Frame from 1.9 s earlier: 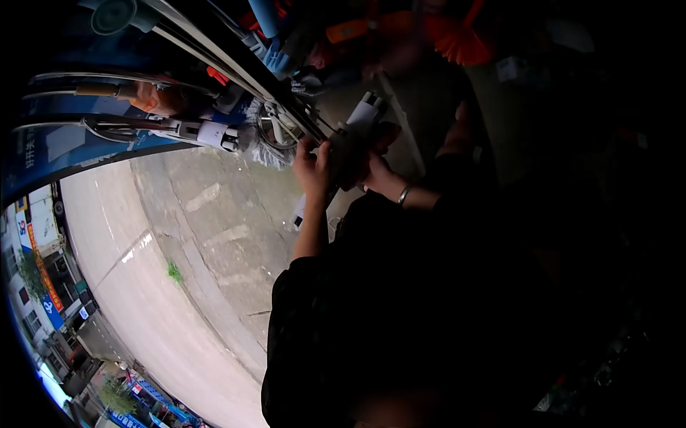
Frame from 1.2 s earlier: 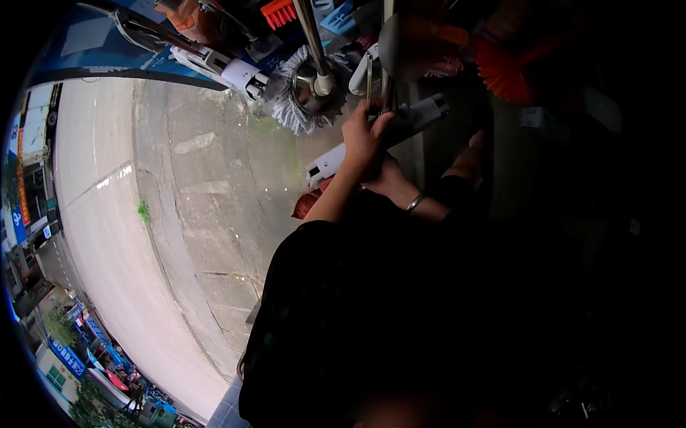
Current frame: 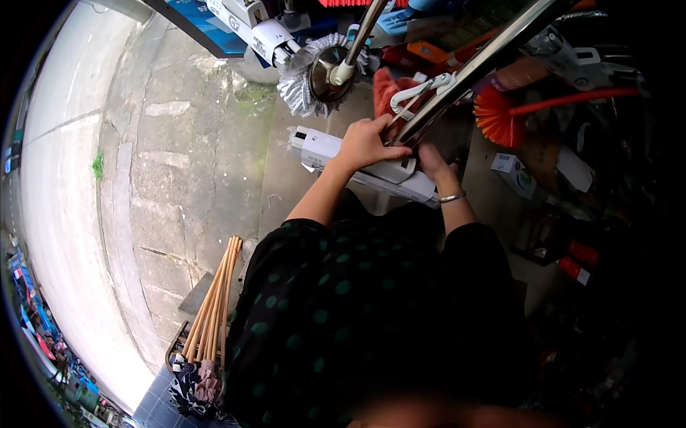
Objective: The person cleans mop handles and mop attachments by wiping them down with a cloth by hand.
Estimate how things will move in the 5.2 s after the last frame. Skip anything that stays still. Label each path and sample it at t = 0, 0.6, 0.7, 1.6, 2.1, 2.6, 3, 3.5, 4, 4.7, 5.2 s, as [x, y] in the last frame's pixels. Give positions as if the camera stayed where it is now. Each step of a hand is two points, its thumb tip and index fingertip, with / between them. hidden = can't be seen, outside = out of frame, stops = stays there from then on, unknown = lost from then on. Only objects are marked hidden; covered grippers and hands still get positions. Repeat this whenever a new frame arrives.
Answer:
red cloth: [390, 94] [368, 150] [360, 102] [342, 101] [351, 149] [362, 172] [362, 166] [339, 152] [347, 144] [335, 118] [363, 160]
white sponge mop with steel handle and squeeze lever: [420, 116] [352, 104] [347, 109] [398, 129] [427, 128] [434, 131] [435, 130] [423, 121] [431, 115] [423, 117] [420, 103]
left hand: [406, 152]/[387, 132] [358, 134]/[358, 121] [364, 138]/[364, 124] [400, 157]/[393, 129] [332, 160]/[331, 150] [357, 207]/[360, 186] [361, 183]/[354, 168] [345, 189]/[344, 166] [337, 173]/[337, 152] [326, 146]/[319, 130] [375, 161]/[358, 147]
right hand: [412, 128]/[398, 129] [372, 161]/[359, 165] [349, 126]/[337, 136] [370, 108]/[354, 109] [416, 108]/[383, 115] [452, 126]/[417, 118] [451, 127]/[418, 118] [445, 129]/[409, 114] [448, 126]/[418, 111] [437, 122]/[413, 121] [431, 110]/[412, 107]

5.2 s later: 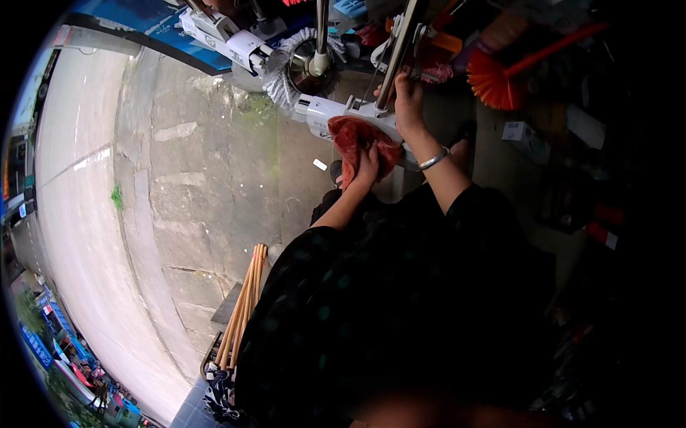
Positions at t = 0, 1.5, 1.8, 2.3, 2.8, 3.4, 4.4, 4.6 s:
red cloth: [360, 143] [341, 123] [365, 127] [274, 115] [331, 147] [359, 175] [383, 155] [456, 152]
white sponge mop with steel handle and squeeze lever: [392, 70] [382, 65] [381, 64] [382, 79] [377, 76] [368, 65] [362, 75] [358, 69]
left hand: [372, 142]/[353, 131] [354, 131]/[346, 122] [394, 146]/[388, 135] [281, 111]/[286, 108] [311, 133]/[326, 123] [359, 178]/[357, 172] [381, 88]/[365, 56] [380, 85]/[362, 52]
right hand: [403, 73]/[388, 76] [393, 67]/[369, 70] [396, 68]/[370, 77] [396, 81]/[369, 88] [392, 78]/[363, 88] [363, 87]/[354, 85] [403, 169]/[396, 143] [469, 157]/[459, 154]

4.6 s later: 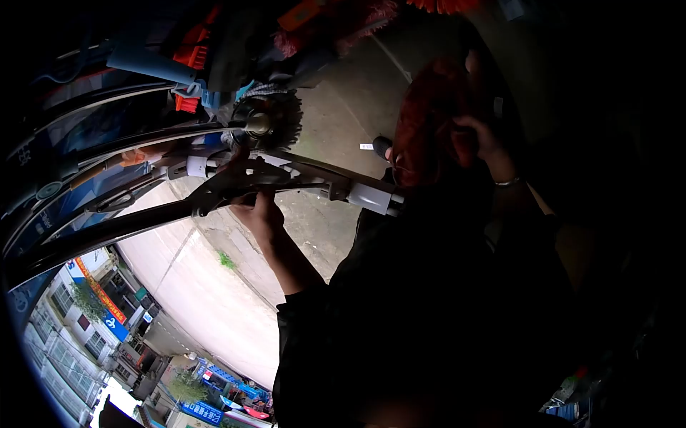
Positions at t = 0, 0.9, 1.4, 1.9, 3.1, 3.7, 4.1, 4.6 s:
red cloth: [431, 123] [381, 179] [342, 152] [338, 151] [367, 125] [346, 103] [168, 110] [324, 156]
white sponge mop with steel handle and squeeze lever: [241, 184] [252, 190] [247, 174] [243, 166] [224, 167] [228, 160] [250, 143] [262, 163]
left hand: [268, 176]/[236, 156] [275, 178]/[240, 164] [274, 162]/[239, 147] [272, 158]/[242, 144] [244, 154]/[206, 155] [252, 149]/[222, 157] [276, 146]/[224, 137] [284, 175]/[224, 153]
right hand: [449, 121]/[437, 121] [388, 184]/[386, 190] [345, 171]/[344, 161] [329, 175]/[336, 176] [373, 148]/[365, 129] [362, 135]/[353, 114] [166, 119]/[170, 121] [304, 119]/[290, 120]

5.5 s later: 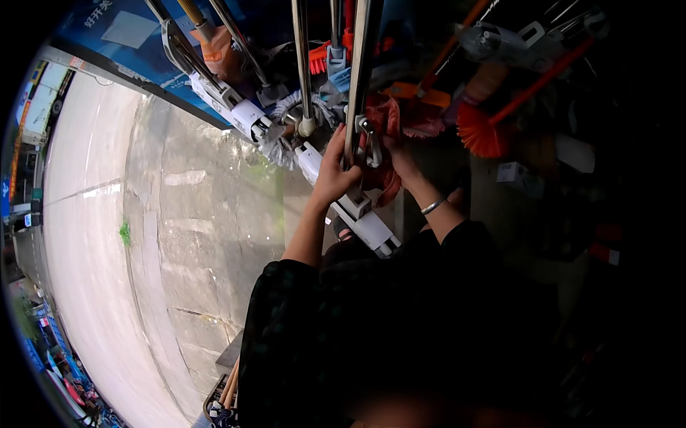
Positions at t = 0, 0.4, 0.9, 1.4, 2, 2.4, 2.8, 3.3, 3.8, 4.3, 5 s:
red cloth: [382, 144] [391, 166] [384, 131] [396, 145] [338, 78] outside [377, 99] hidden [368, 133] [366, 144] [351, 176]
white sponge mop with steel handle and squeeze lever: [356, 144] [354, 142] [362, 138] [365, 131] [363, 150] [371, 136] [366, 156] [368, 137] [357, 173] [366, 106] [352, 127]
left hand: [354, 168]/[350, 129] [355, 168]/[352, 129] [359, 165]/[355, 124] [364, 157]/[349, 115] [363, 157]/[345, 127] [372, 173]/[342, 130] [370, 166]/[342, 132] [369, 176]/[334, 134] [358, 161]/[342, 135] [356, 164]/[343, 133] [326, 155]/[337, 137]
right hand: [386, 135]/[379, 125] [366, 138]/[358, 137] [367, 139]/[364, 124] [388, 127]/[383, 117] [346, 137]/[343, 107] outside [358, 65]/[361, 37] unknown

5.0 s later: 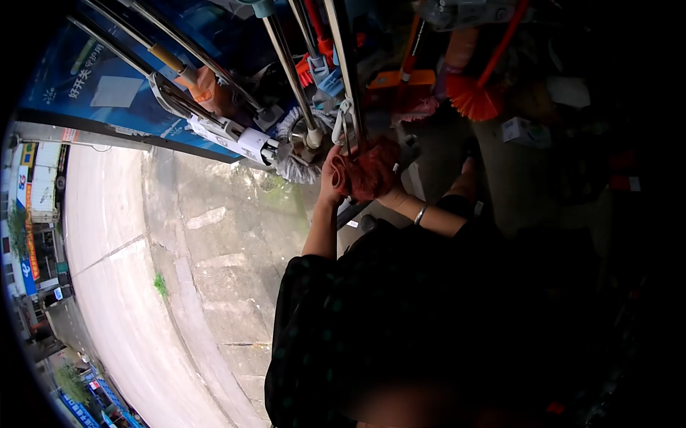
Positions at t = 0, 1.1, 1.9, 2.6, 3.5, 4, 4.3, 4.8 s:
red cloth: [367, 171] [371, 166] [378, 173] [362, 121] [326, 27] outside [364, 105] [389, 105]
white sponge mop with steel handle and squeeze lever: [354, 126] [350, 119] [352, 124] [366, 181] [369, 123] [375, 115] [356, 112] [381, 105]
left hand: [338, 158]/[343, 139] [334, 159]/[343, 142] [335, 158]/[349, 143] [356, 164]/[356, 146] [370, 175]/[365, 154] [378, 184]/[373, 159] [372, 178]/[359, 152] [358, 169]/[354, 147]
right hand: [373, 167]/[367, 147] [350, 170]/[349, 147] [356, 175]/[351, 153] [358, 140]/[363, 109] outside outside [338, 101]/[343, 78] [390, 94]/[381, 82]

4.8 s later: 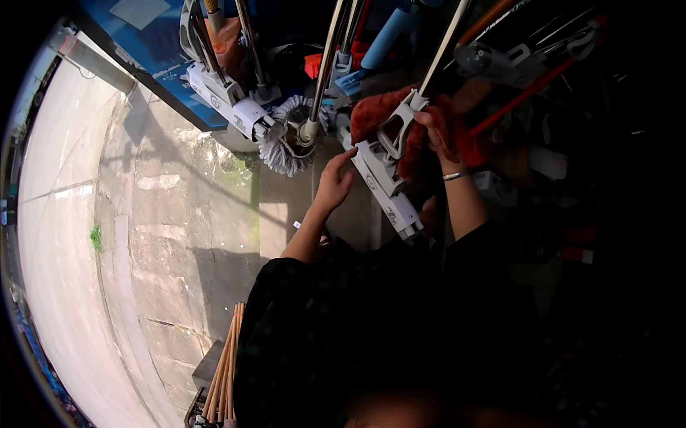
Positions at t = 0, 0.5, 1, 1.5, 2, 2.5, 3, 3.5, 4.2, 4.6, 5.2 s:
red cloth: [413, 123] [427, 136] [390, 167] [379, 152] [370, 155] [360, 129] [376, 132] [396, 126] [383, 71] [407, 1] [419, 28]
white sponge mop with steel handle and squeeze lever: [405, 120] [394, 132] [338, 129] [330, 114] [345, 110] [357, 96] [362, 91] [366, 102] [377, 137] [388, 131] [419, 99]
left hand: [350, 173]/[354, 151] [382, 168]/[374, 151] [337, 149]/[344, 151] [338, 164]/[337, 159] [351, 169]/[350, 156] [353, 164]/[353, 148] [354, 160]/[350, 142] [354, 162]/[348, 145] [361, 169]/[354, 153] [370, 173]/[362, 155] [253, 35]/[232, 22]
right hand: [419, 114]/[413, 100] [418, 121]/[417, 112] [382, 163]/[373, 144] [386, 158]/[370, 142] [370, 165]/[376, 146] [376, 142]/[386, 103] [387, 134]/[398, 107] [389, 128]/[409, 99] [379, 80]/[389, 63] [417, 2]/outside [420, 39]/[437, 15]

